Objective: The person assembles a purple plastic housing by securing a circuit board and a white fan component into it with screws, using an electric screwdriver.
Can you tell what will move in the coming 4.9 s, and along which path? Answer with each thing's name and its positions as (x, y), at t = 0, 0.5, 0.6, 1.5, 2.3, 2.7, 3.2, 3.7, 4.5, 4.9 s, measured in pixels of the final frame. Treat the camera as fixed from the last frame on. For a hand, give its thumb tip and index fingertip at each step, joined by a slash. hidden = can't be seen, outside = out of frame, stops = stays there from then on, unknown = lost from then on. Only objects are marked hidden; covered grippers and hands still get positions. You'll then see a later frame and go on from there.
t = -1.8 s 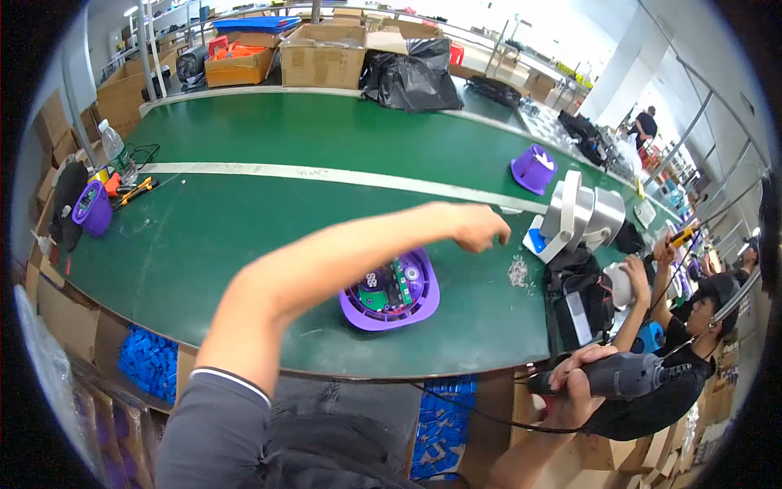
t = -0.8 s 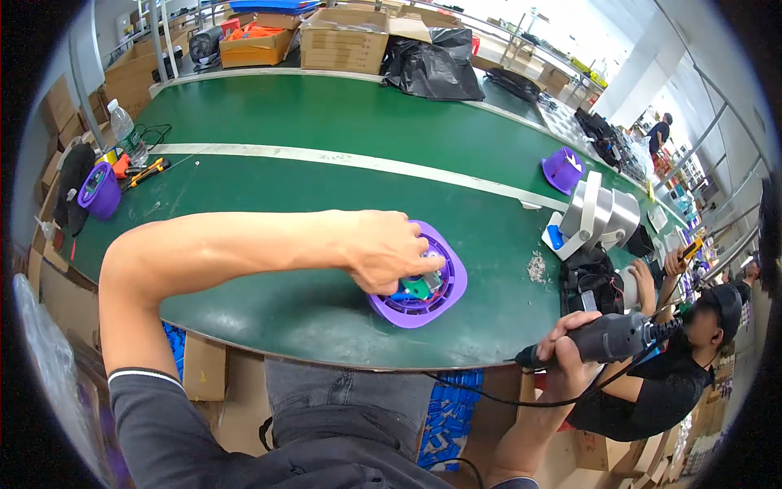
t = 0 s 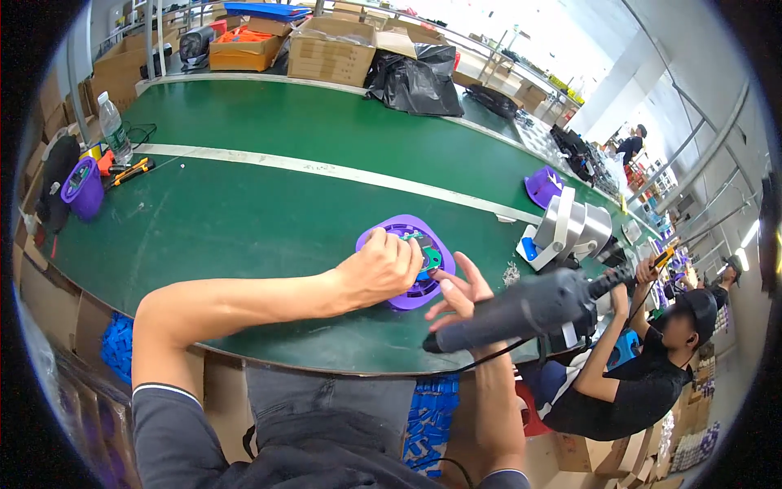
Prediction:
purple housing base with white fan: (406, 262) (420, 260) (420, 264) (433, 269) (425, 264) (422, 257) (378, 294) (382, 292) (376, 288) (375, 287)
purple plastic ring shroud: hidden hidden hidden hidden hidden (424, 295) (395, 282) (387, 281) stops
dark gray electric screwdriver: (519, 312) (497, 266) (497, 266) (497, 266) (497, 266) (533, 263) (565, 300) (516, 271) (496, 259) (506, 249)
green circuit board: (422, 254) (425, 253) (430, 249) (440, 270) (429, 270) (427, 251) hidden hidden hidden hidden
blue battery cell: (423, 275) (441, 260) (438, 269) (533, 390) hidden hidden hidden hidden hidden hidden
left hand: (404, 262)/(409, 242) (416, 258)/(438, 231) (419, 260)/(439, 234) (410, 269)/(439, 249) (403, 296)/(431, 280) (406, 282)/(422, 265) (351, 265)/(357, 271) (391, 304)/(421, 247) (392, 312)/(425, 265) (392, 312)/(426, 264)
right hand: (445, 280)/(458, 257) (444, 258)/(457, 237) (454, 245)/(469, 225) (559, 370)/(565, 354) (543, 348)/(543, 340) (485, 282)/(529, 245) (517, 298)/(544, 269) (474, 271)/(490, 251) (463, 261)/(478, 244) (455, 254)/(464, 246)

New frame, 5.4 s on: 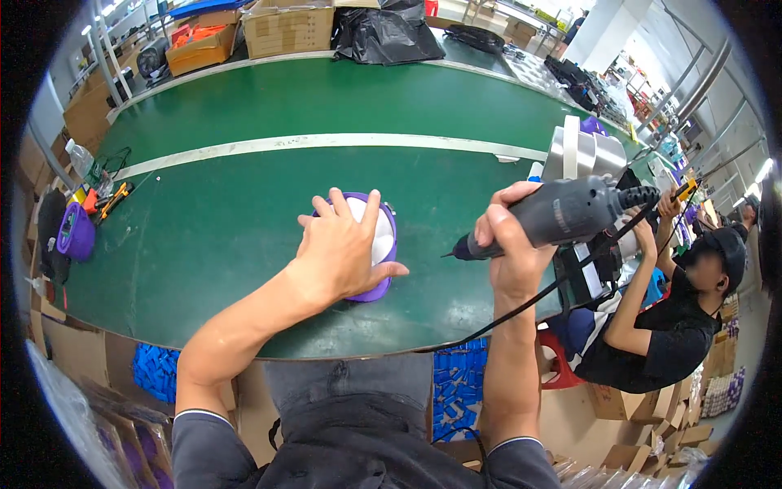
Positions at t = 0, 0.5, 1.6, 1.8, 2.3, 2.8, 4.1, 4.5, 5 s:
purple housing base with white fan: (357, 249) (355, 258) (363, 259) (362, 258) (361, 257) (349, 260) (366, 269) stops
purple plastic ring shroud: (356, 238) (357, 241) (363, 242) (363, 241) (364, 239) (350, 243) (370, 250) stops
dark gray electric screwdriver: (547, 216) (494, 232) (495, 245) (488, 243) (476, 221) (521, 227) (489, 263) (482, 261) (482, 268)
left hand: (394, 275)/(380, 199) (390, 250)/(399, 202) (402, 252)/(402, 202) unknown
right hand: (488, 209)/(505, 195) (424, 248)/(439, 218) (424, 249)/(442, 224) (422, 248)/(440, 222) (396, 238)/(416, 219) (458, 233)/(473, 209) (428, 272)/(444, 241) (415, 272)/(433, 243) (422, 276)/(436, 246)

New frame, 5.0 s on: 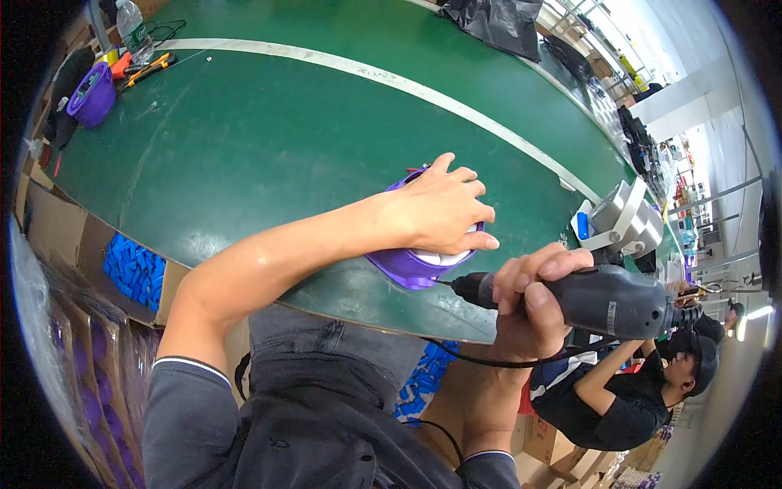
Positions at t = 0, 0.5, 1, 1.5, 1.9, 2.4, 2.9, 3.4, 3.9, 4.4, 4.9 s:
purple housing base with white fan: (422, 241) (422, 241) (421, 242) (422, 239) (423, 254) (443, 250) (450, 249) stops
purple plastic ring shroud: (433, 224) (433, 223) (432, 225) (432, 221) (436, 243) (455, 242) stops
dark gray electric screwdriver: (584, 300) (583, 289) (575, 285) (580, 277) (626, 302) (624, 308) (613, 277) (611, 275) (609, 266) (603, 265) (612, 265)
left hand: (487, 246)/(483, 220) (487, 248)/(484, 221) (475, 243)/(485, 221) (484, 239)/(484, 217) (479, 202)/(437, 193) (476, 293)/(515, 230) (454, 283)/(506, 243) (455, 282)/(506, 242) (454, 284)/(507, 242) (453, 283)/(506, 242) (465, 281)/(513, 240)
right hand: (537, 288)/(553, 262) (531, 272)/(554, 256) (511, 265)/(532, 247) (502, 271)/(527, 251) (590, 279)/(606, 265) (585, 285)/(599, 268) (562, 253)/(580, 241) (560, 252)/(580, 242) (559, 244)/(575, 239) (545, 251)/(558, 242) (561, 243)/(576, 234)

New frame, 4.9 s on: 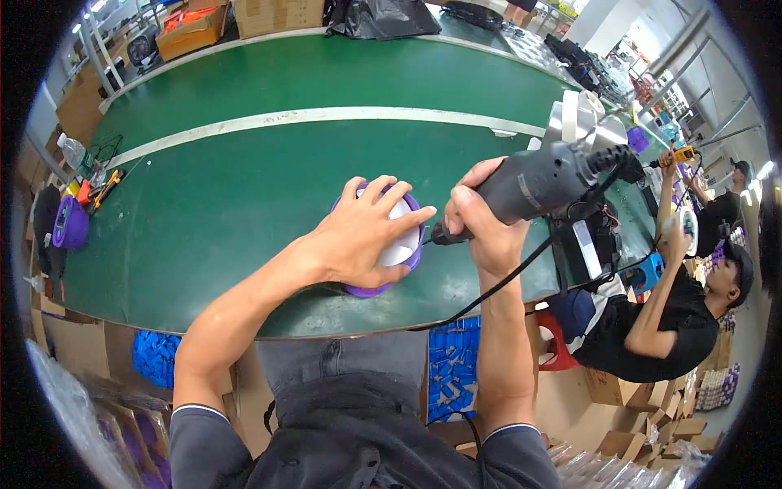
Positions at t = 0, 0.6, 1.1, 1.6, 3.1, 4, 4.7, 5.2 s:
purple housing base with white fan: (375, 243) (377, 240) (377, 241) (378, 238) (382, 235) (369, 237) (364, 229) (364, 229)
purple plastic ring shroud: (378, 232) (378, 228) (380, 216) (378, 229) (380, 221) (366, 208) (267, 250) (263, 245)
dark gray electric screwdriver: (523, 189) (569, 192) (602, 249) (499, 206) stops
left hand: (402, 267)/(431, 211) (400, 261)/(428, 202) (388, 250)/(423, 183) (386, 264)/(414, 198) (399, 250)/(414, 185) (381, 236)/(392, 164) (271, 318)/(222, 277) (262, 295)/(252, 291)
right hand: (455, 192)/(471, 176) (493, 180)/(515, 157) (598, 280)/(547, 205) (452, 229)/(443, 203) (433, 225)/(434, 218) (480, 208)/(485, 196) (481, 220)/(481, 207) (472, 228)/(474, 216)

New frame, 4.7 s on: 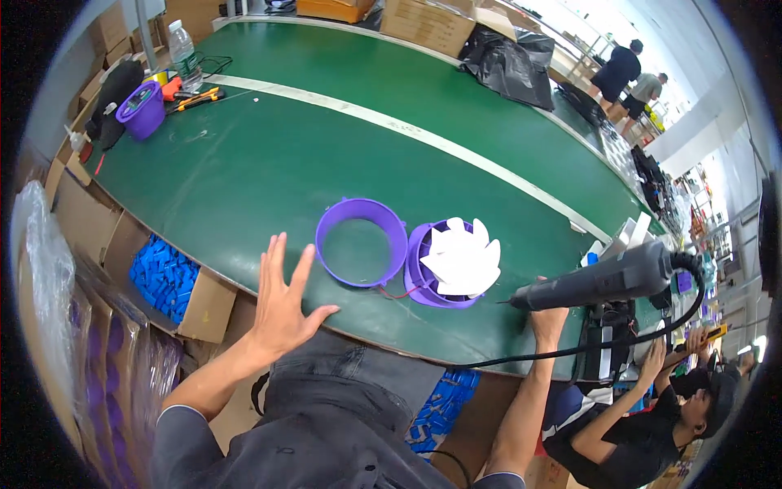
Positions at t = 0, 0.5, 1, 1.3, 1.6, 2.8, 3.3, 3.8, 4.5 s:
purple housing base with white fan: (447, 263) (447, 263) (447, 263) (447, 263) (447, 263) (443, 248) (436, 174) (436, 174) (468, 122)
purple plastic ring shroud: (360, 243) (357, 237) (367, 201) (469, 211) (383, 231) (350, 322) (369, 141) (451, 160) (481, 106)
left hand: (329, 304)/(307, 247) (334, 280)/(328, 273) (381, 261)/(381, 257) (498, 292)/(502, 284) (436, 185)/(434, 136) (320, 289)/(329, 275) (423, 120)/(403, 120) (460, 99)/(432, 85) (491, 90)/(449, 100)
right hand: (535, 294)/(539, 283) (526, 298)/(531, 288) (517, 295)/(521, 283) (514, 294)/(520, 286) (497, 298)/(514, 274) (452, 283)/(499, 245) (471, 221)/(503, 194) (480, 208)/(501, 190) (506, 102)/(495, 137)

